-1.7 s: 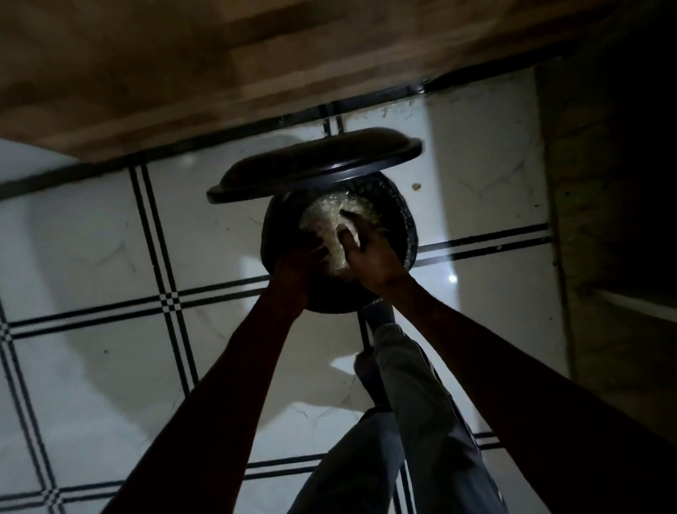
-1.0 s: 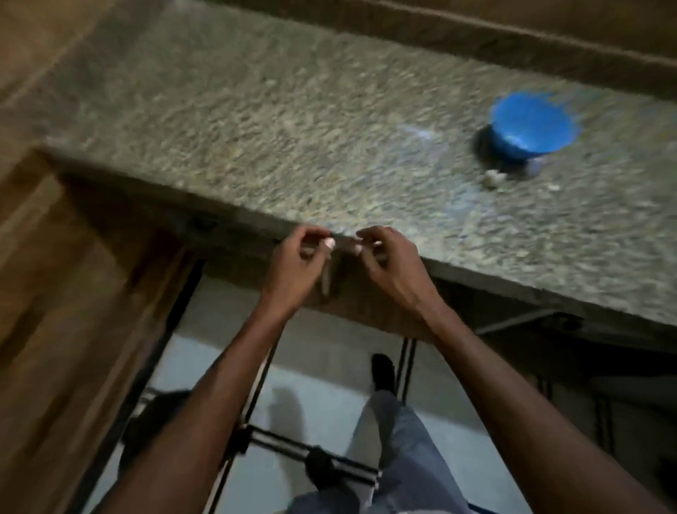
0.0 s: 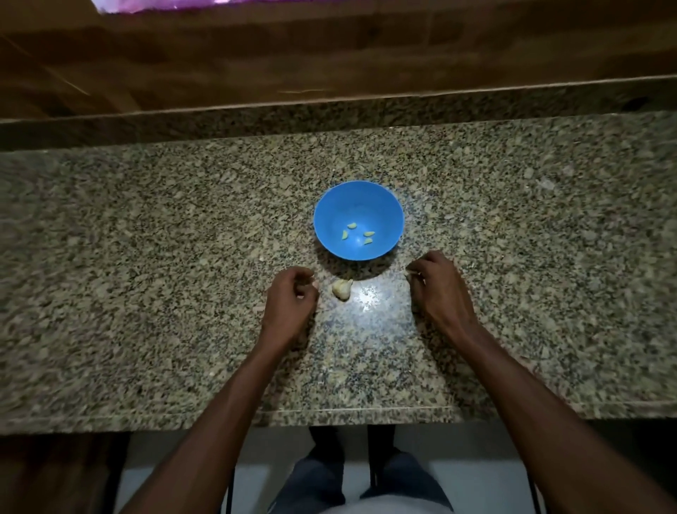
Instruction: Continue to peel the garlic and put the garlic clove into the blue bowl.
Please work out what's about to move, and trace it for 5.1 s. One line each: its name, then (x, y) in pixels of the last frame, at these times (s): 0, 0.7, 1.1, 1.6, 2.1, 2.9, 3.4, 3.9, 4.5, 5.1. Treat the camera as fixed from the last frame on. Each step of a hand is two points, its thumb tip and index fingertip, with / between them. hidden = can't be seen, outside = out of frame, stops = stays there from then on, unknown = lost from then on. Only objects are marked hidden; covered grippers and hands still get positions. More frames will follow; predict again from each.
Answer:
garlic bulb: (342, 288) (342, 288) (342, 288) (342, 288) (343, 289) (352, 308) (351, 310) (335, 293) stops
peeled garlic clove: (408, 277) (345, 229) (349, 236) (368, 237) stops
garlic clove: hidden hidden hidden hidden hidden hidden hidden (310, 304) (357, 316) (358, 316)
left hand: (311, 286)/(311, 277) (303, 275)/(301, 269) (298, 275)/(294, 270) (299, 283)/(296, 274) (357, 295)/(346, 282) (341, 307)/(343, 305) (337, 307)/(342, 306) (311, 305)/(307, 301) (353, 322)/(352, 319) (324, 326)/(311, 304)
right hand: (415, 277)/(412, 271) (349, 229)/(344, 227) (354, 238)/(351, 233) (365, 226)/(360, 222) (371, 296)/(371, 309) (351, 311)/(348, 303) (352, 307)/(348, 307) (346, 291)/(338, 278) (363, 311)/(359, 310) (370, 320)/(370, 324)

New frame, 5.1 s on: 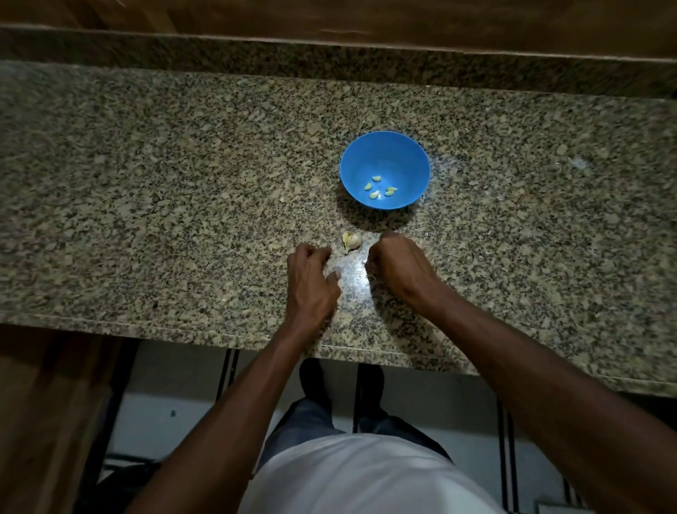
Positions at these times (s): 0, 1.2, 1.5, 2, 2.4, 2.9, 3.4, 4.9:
left hand: (337, 270)/(327, 248) (363, 272)/(364, 254) (363, 265)/(366, 262) (359, 259)/(358, 260) (357, 262)/(357, 262) (358, 264)/(357, 264) (356, 268)/(349, 265) (344, 270)/(341, 265)
right hand: (382, 270)/(382, 273) (374, 274)/(371, 269) (373, 272)/(371, 274) (368, 261)/(362, 264) (371, 260)/(366, 264) (368, 265)/(366, 264) (358, 265)/(360, 262) (373, 269)/(374, 271)

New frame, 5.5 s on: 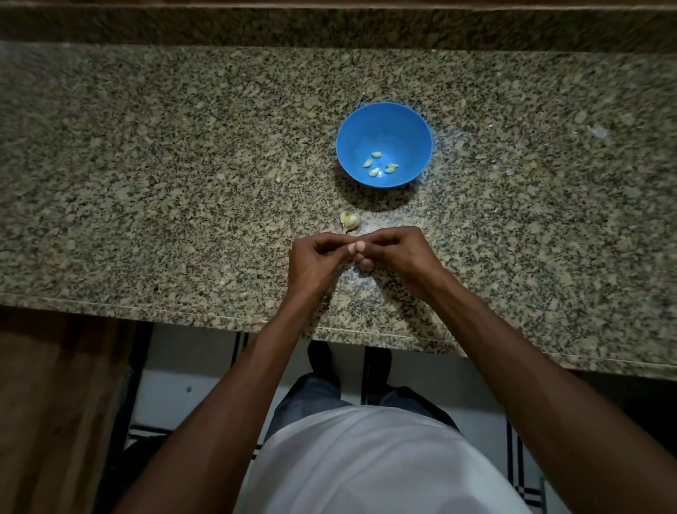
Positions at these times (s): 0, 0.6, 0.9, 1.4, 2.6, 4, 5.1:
garlic clove: (355, 246) (361, 249) (361, 247) (358, 246) (356, 247) (358, 237) (373, 240)
left hand: (357, 247)/(352, 241) (351, 259)/(361, 252) (355, 251)/(356, 244) (352, 257)/(358, 249) (349, 252)/(348, 245) (349, 245)/(352, 240) (370, 243)/(365, 240)
right hand: (358, 249)/(357, 245) (370, 246)/(363, 246) (365, 249)/(363, 254) (368, 243)/(366, 251) (360, 259)/(354, 263) (361, 241)/(357, 235) (374, 244)/(377, 240)

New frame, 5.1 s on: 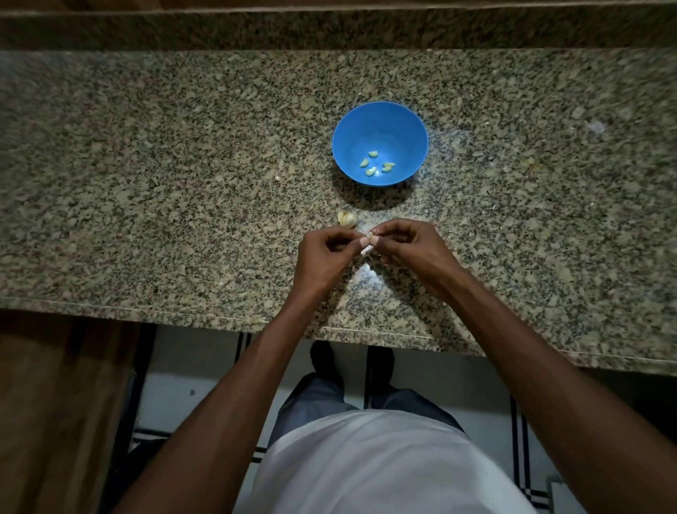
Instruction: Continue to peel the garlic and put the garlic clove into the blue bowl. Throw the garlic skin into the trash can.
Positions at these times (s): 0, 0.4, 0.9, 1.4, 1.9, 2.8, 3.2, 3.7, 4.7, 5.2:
garlic clove: (370, 238) (418, 211) stops
garlic skin pieces: (366, 250) (351, 252) (351, 252) (351, 252) (353, 257) (356, 264) (355, 265) (310, 280) outside outside
left hand: (367, 241)/(362, 238) (329, 240)/(331, 231) (348, 264)/(350, 249) (330, 256)/(349, 223) (338, 259)/(357, 221) (336, 266)/(351, 249) (350, 270)/(356, 267) (311, 270)/(315, 273) outside outside
right hand: (371, 242)/(374, 238) (433, 213)/(421, 203) (392, 252)/(385, 256) (380, 255)/(375, 256) (385, 266)/(377, 266) (375, 276)/(364, 268) (367, 273)/(359, 271) (331, 270)/(334, 285) outside outside

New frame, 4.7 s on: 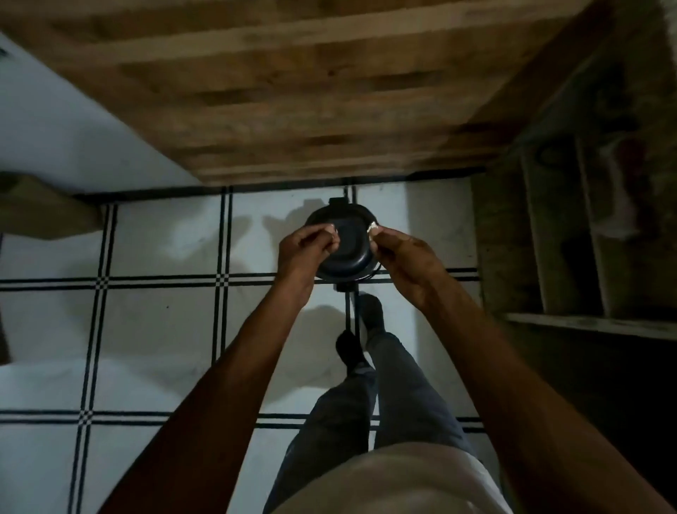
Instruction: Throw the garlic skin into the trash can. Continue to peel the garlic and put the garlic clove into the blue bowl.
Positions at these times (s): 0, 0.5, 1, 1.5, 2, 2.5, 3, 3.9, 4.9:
garlic skin pieces: (372, 228) (327, 242) (331, 256) (332, 246) hidden hidden hidden hidden hidden
left hand: (333, 233)/(334, 228) (313, 254)/(313, 250) (330, 259)/(326, 255) (324, 240)/(329, 244) (332, 229)/(341, 228) (429, 237)/(434, 239) outside outside outside
right hand: (371, 233)/(366, 232) (329, 245)/(329, 245) (342, 263)/(339, 257) (333, 248)/(330, 245) (337, 238)/(343, 236) (480, 246)/(486, 241) outside outside outside

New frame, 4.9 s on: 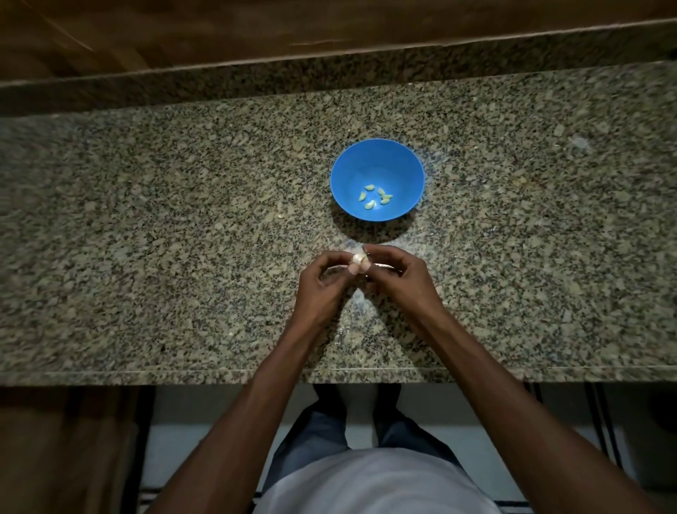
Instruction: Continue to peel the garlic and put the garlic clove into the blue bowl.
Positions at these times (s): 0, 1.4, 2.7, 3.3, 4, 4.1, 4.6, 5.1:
unpeeled garlic clove: hidden (328, 262) (358, 293) (364, 293) (365, 290) (365, 290) (372, 275) (369, 279)
left hand: (355, 269)/(350, 264) (329, 267)/(326, 253) (354, 290)/(357, 301) (364, 296)/(364, 286) (365, 292)/(363, 290) (368, 291)/(365, 289) (349, 278)/(339, 259) (345, 280)/(337, 264)
right hand: (362, 265)/(365, 252) (363, 261)/(363, 251) (364, 293)/(365, 294) (365, 299)/(370, 295) (366, 295)/(365, 285) (366, 292)/(367, 284) (381, 282)/(379, 289) (382, 286)/(385, 294)

